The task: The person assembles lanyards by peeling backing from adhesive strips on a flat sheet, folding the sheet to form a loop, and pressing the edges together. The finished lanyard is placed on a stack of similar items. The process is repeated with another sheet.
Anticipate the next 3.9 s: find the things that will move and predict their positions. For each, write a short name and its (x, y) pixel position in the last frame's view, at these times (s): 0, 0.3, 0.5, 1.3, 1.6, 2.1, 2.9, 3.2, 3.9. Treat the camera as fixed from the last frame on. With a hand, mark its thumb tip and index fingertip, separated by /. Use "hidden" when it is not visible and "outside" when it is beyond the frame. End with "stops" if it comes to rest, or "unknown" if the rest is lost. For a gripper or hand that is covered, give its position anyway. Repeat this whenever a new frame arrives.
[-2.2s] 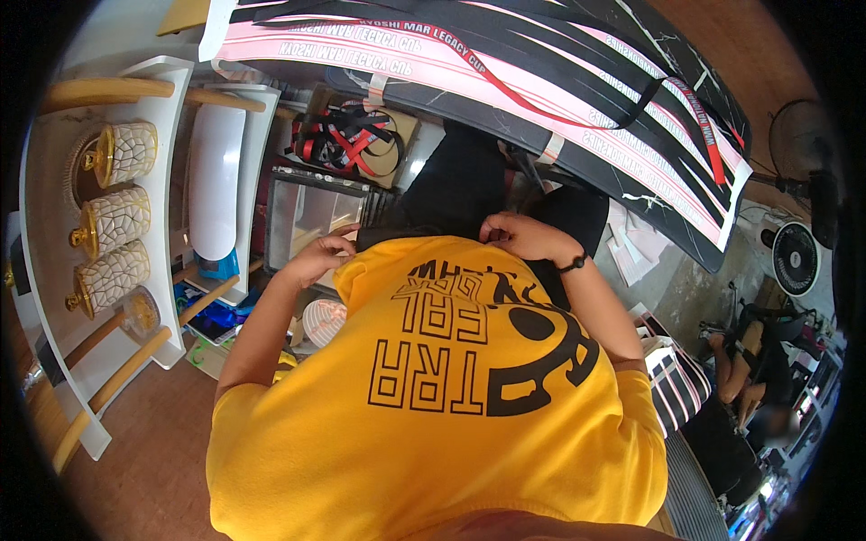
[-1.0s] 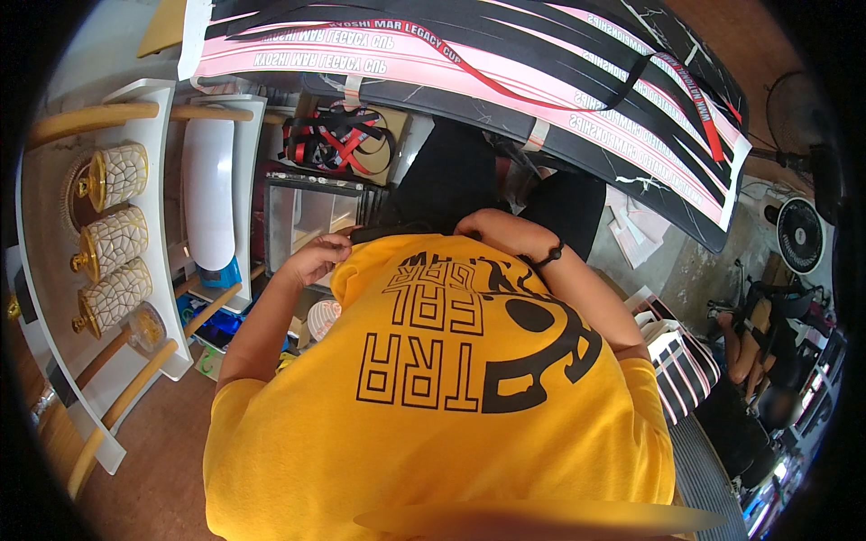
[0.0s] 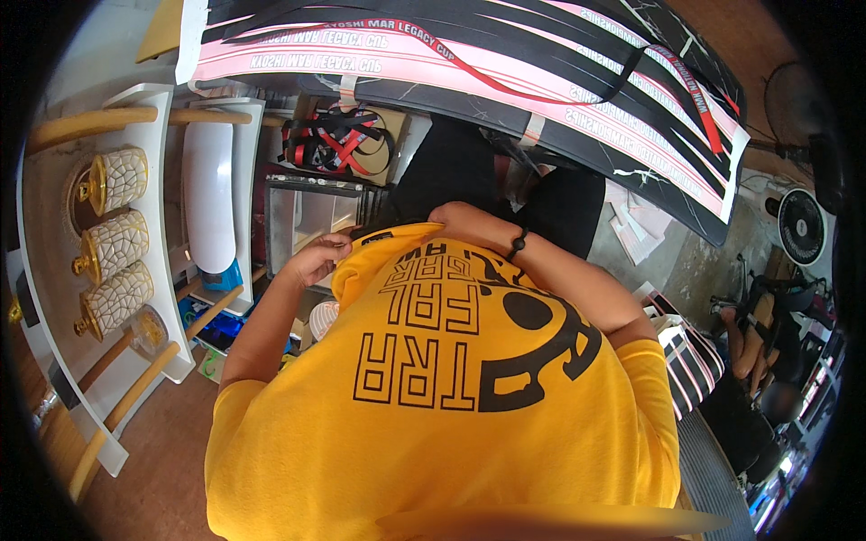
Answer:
left hand: (350, 245)/(354, 246) (349, 248)/(354, 248) (346, 254)/(352, 251) (346, 247)/(343, 242) (328, 235)/(334, 236) (335, 237)/(336, 237) (327, 223)/(323, 220) (356, 187)/(349, 176) (440, 81)/(449, 18)
right hand: (422, 242)/(434, 237) (416, 241)/(425, 234) (408, 240)/(418, 232) (429, 231)/(445, 239) (414, 212)/(426, 220) (390, 225)/(398, 216) (388, 217)/(392, 205) (428, 203)/(432, 190) (582, 33)/(581, 9)

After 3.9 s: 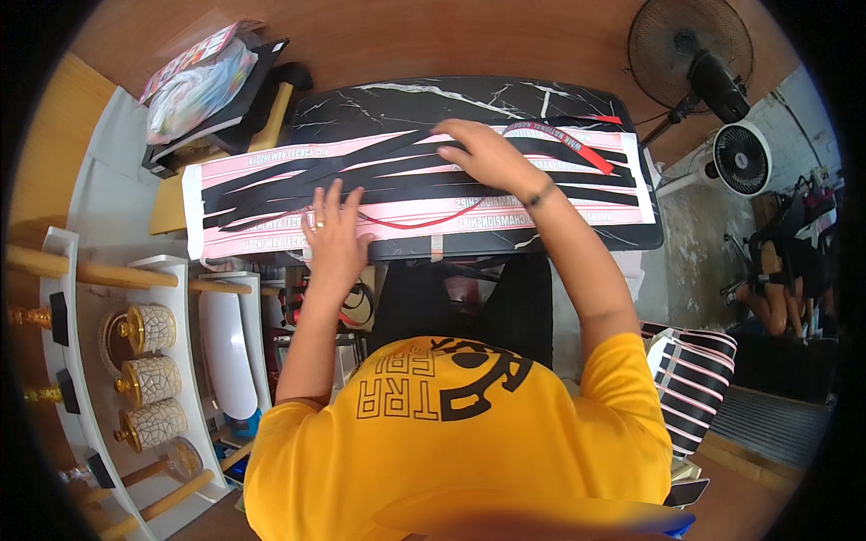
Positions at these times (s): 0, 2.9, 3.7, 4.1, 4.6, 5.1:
bunch of red and black lanyard straps: (413, 173) hidden outside outside outside (600, 519)
left hand: (368, 236)/(355, 190) (408, 158)/(392, 143) outside/(715, 523) (735, 518)/(756, 510) (668, 513)/(692, 519) (594, 474)/(606, 466)

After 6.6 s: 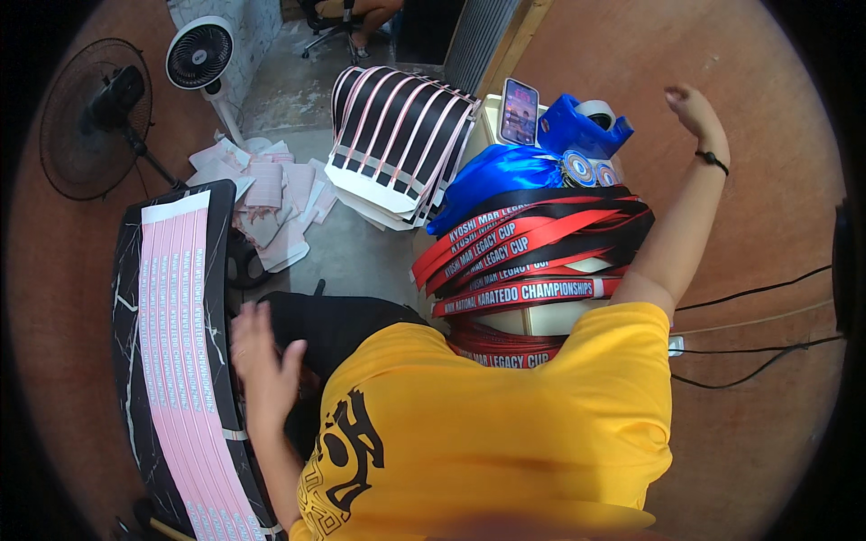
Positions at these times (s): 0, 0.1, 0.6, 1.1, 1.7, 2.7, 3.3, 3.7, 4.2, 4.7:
long pink printed paper sheet: (180, 381) (180, 381) (180, 381) (182, 396) (168, 387) (150, 363) (171, 376) (157, 397) (153, 377) (160, 372)
left hand: (305, 345)/(269, 305) (229, 368)/(192, 359) (228, 402)/(204, 407) (234, 446)/(216, 447) (231, 366)/(209, 365) (212, 456)/(204, 466) (218, 459)/(206, 458) (186, 488)/(167, 487) (204, 372)/(185, 360) (215, 361)/(191, 351)
right hand: (668, 97)/(666, 91) (629, 41)/(631, 34) (276, 224)/(275, 208) (220, 180)/(237, 158) (140, 114)/(146, 110) (140, 440)/(118, 438) (216, 460)/(193, 461) (177, 442)/(160, 433) (164, 305)/(156, 283) (168, 329)/(147, 299)

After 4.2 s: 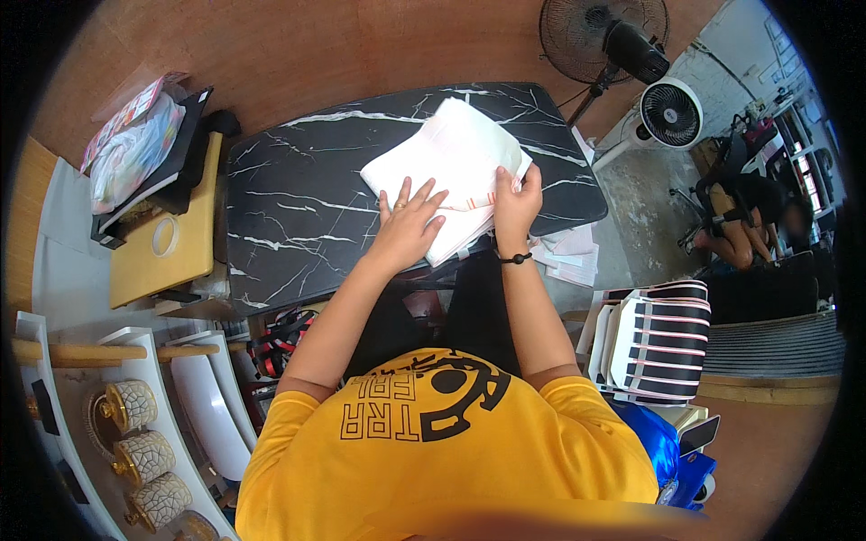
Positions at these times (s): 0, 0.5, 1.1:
right hand: (499, 170)/(517, 158) (470, 173)/(494, 144) (491, 151)/(508, 146)

